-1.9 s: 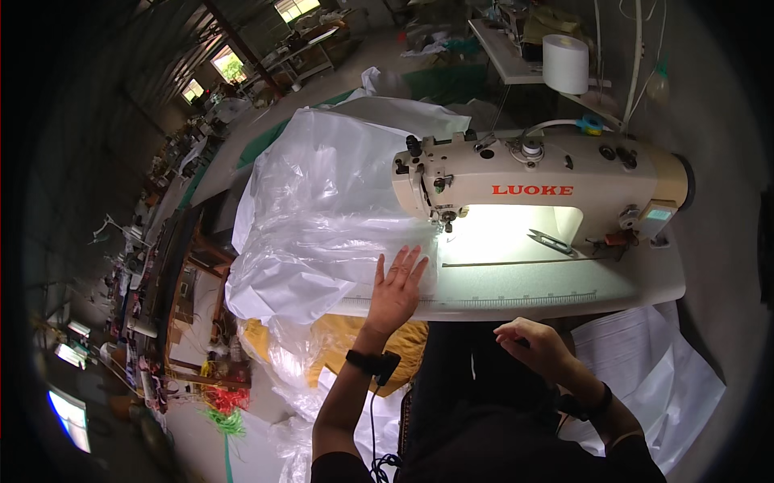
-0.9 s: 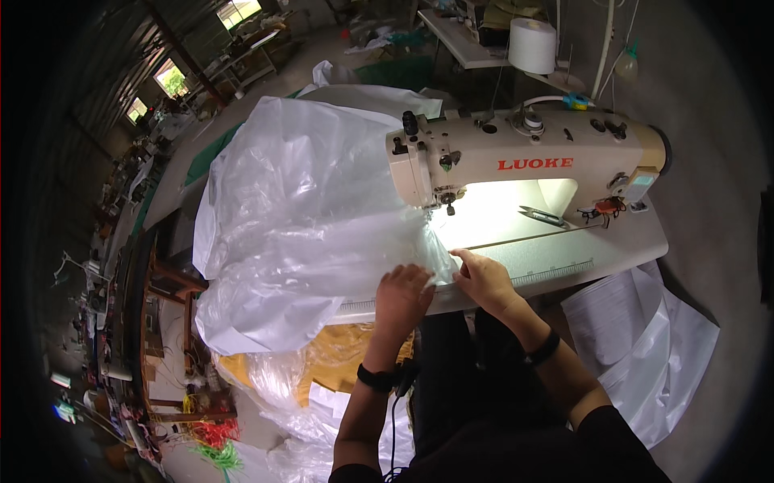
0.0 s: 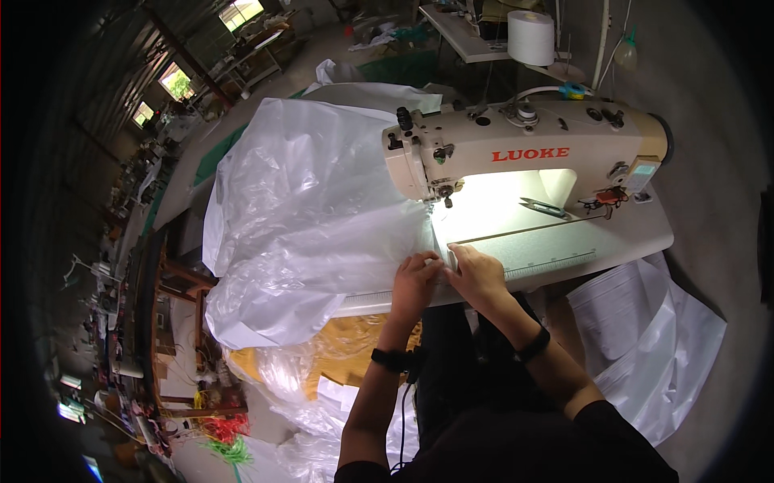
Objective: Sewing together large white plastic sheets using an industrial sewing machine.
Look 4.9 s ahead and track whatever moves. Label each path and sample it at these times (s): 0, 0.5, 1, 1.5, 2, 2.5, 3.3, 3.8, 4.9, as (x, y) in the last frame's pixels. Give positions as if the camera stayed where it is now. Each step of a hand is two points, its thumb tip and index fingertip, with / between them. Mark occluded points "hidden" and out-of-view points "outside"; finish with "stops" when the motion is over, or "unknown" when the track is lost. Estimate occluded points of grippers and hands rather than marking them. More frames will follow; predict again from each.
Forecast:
large white plastic sheet with clear liner: (317, 217) (311, 222) (301, 224) (310, 220) (307, 218) (290, 211) (300, 226) (296, 224) (307, 228)
left hand: (437, 272)/(439, 265) (436, 283)/(445, 266) (445, 294)/(454, 278) (420, 281)/(427, 269) (403, 278)/(418, 265) (404, 263)/(415, 248) (425, 269)/(433, 250) (274, 316)/(251, 300) (420, 254)/(428, 243)
right hand: (444, 269)/(452, 251) (458, 270)/(458, 270) (460, 271)/(461, 272) (461, 278)/(455, 270) (454, 276)/(448, 269) (453, 262)/(447, 252) (464, 255)/(450, 247) (464, 257)/(450, 250) (458, 249)/(450, 240)

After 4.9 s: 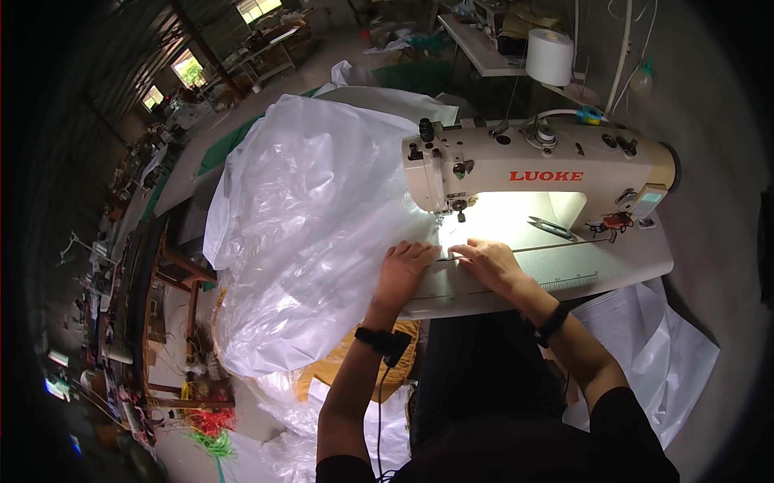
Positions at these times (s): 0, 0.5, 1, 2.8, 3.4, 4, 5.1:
large white plastic sheet with clear liner: (314, 229) (315, 228) (315, 226) (312, 231) (352, 266) (366, 216) (286, 352)
left hand: (426, 264)/(435, 255) (433, 263)/(438, 249) (438, 242)/(430, 243) (291, 307)/(271, 293) (316, 306)/(310, 293) (308, 211)/(294, 202) (136, 446)/(133, 448)
right hand: (464, 262)/(457, 253) (451, 248)/(454, 247) (448, 242)/(454, 242) (416, 317)/(410, 320) (504, 341)/(498, 334) (513, 356)/(506, 347) (456, 400)/(447, 397)

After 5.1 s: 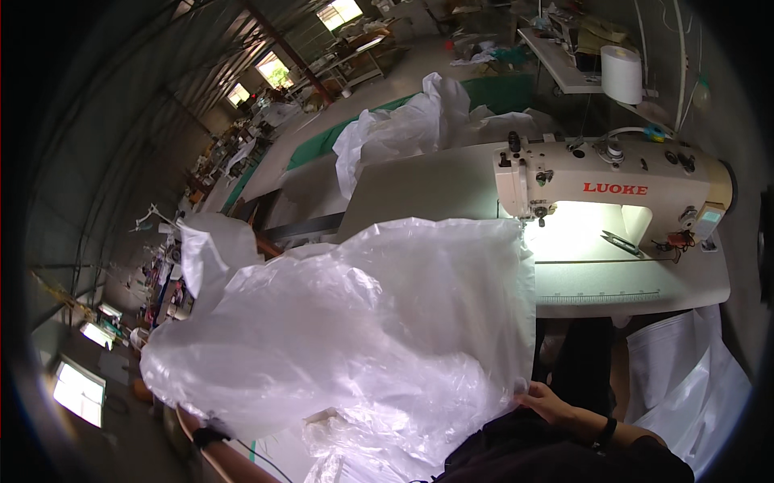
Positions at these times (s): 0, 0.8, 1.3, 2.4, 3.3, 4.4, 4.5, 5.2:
large white plastic sheet with clear liner: (363, 332) (443, 341) (447, 335) (454, 339) (452, 294) (448, 321) (450, 321) (455, 324)
left hand: (180, 394)/(175, 395) (402, 263)/(397, 243) (523, 382)/(517, 360) (450, 287)/(441, 264) (441, 226)/(433, 205) (494, 379)/(492, 366) (497, 383)/(496, 374) (544, 403)/(547, 398)
right hand: (511, 401)/(504, 398) (539, 419)/(533, 418) (535, 380)/(534, 376) (544, 377)/(544, 350) (532, 303)/(537, 282) (555, 388)/(553, 393) (553, 390)/(552, 398) (562, 368)/(574, 343)

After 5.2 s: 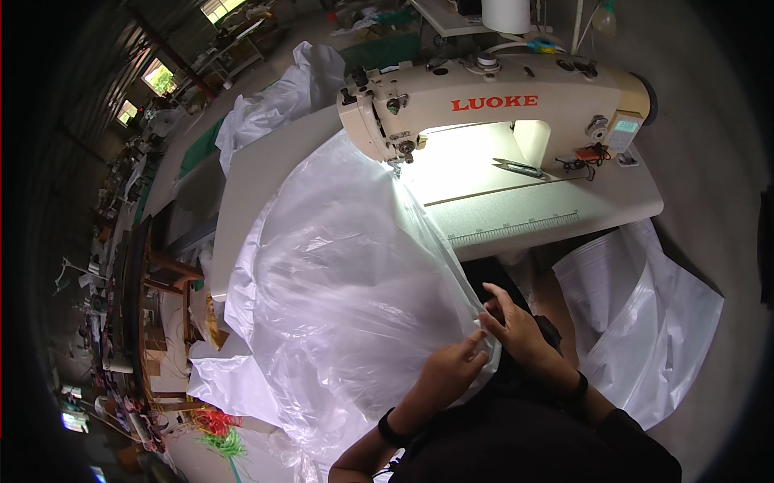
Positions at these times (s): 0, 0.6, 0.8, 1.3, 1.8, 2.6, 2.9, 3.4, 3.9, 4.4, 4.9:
large white plastic sheet with clear liner: (345, 296) (346, 293) (340, 290) (330, 282) (333, 281) (334, 293) (335, 290) (344, 289) (336, 278) (339, 277) (326, 288)
left hand: (474, 360)/(476, 353) (400, 338)/(397, 341) (353, 343)/(352, 345) (271, 318)/(271, 327) (284, 285)/(280, 286) (389, 338)/(382, 329) (432, 349)/(434, 343) (339, 311)/(302, 292) (294, 314)/(292, 317) (285, 247)/(276, 258) (310, 295)/(295, 288)
right hand: (482, 317)/(490, 287) (482, 312)/(475, 279) (463, 326)/(452, 289) (426, 278)/(421, 244) (416, 303)/(415, 289) (440, 334)/(440, 322) (460, 335)/(460, 326) (468, 307)/(465, 281) (442, 323)/(430, 288) (423, 245)/(422, 222) (439, 239)/(434, 212)

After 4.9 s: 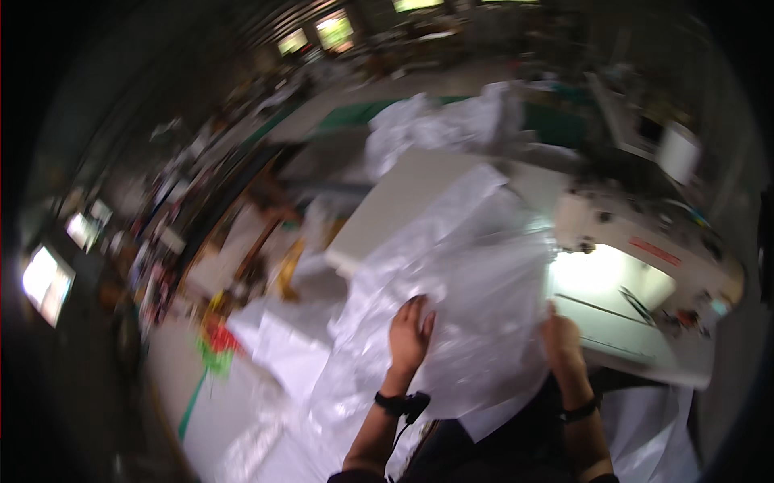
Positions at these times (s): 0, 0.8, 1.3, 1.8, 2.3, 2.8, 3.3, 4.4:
large white plastic sheet with clear liner: (441, 314) (379, 325) (422, 298) (423, 316) (440, 334) (455, 334) stops
left hand: (429, 313)/(421, 299) (227, 229)/(222, 215) (425, 262)/(412, 237) (507, 376)/(511, 351) (524, 427)/(526, 424) (485, 387)/(485, 366) (424, 336)/(413, 325) (372, 303)/(369, 288)
right hand: (547, 325)/(555, 302) (516, 411)/(515, 406) (509, 446)/(502, 441) (541, 402)/(549, 387) (557, 406)/(553, 404) (553, 398)/(557, 380) (559, 407)/(561, 395) (543, 437)/(538, 444)

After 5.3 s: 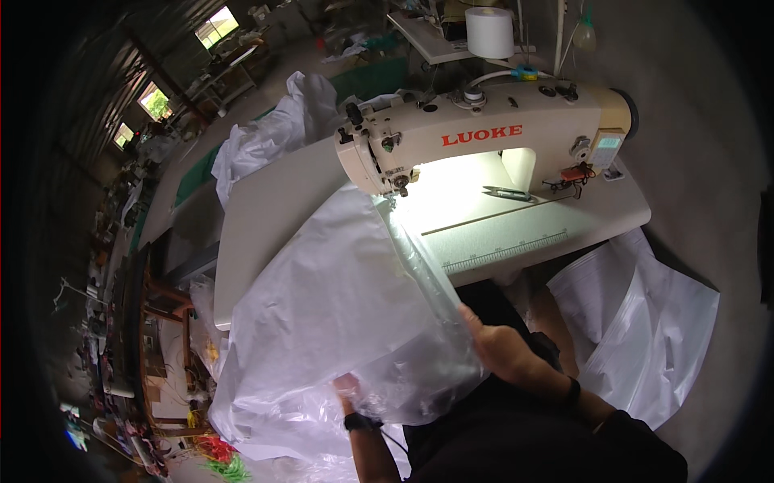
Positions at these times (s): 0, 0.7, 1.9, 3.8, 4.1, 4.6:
large white plastic sheet with clear liner: (345, 326) (318, 313) (315, 310) (323, 316) (325, 316) (285, 288)
left hand: (330, 383)/(344, 370) (200, 286)/(201, 282) (211, 376)/(205, 365) (439, 373)/(434, 370) (335, 376)/(349, 372) (167, 322)/(171, 307)
right hand: (479, 341)/(469, 304) (428, 321)/(419, 291) (453, 357)/(449, 355) (452, 325)/(449, 300) (462, 331)/(454, 299) (425, 289)/(418, 262)

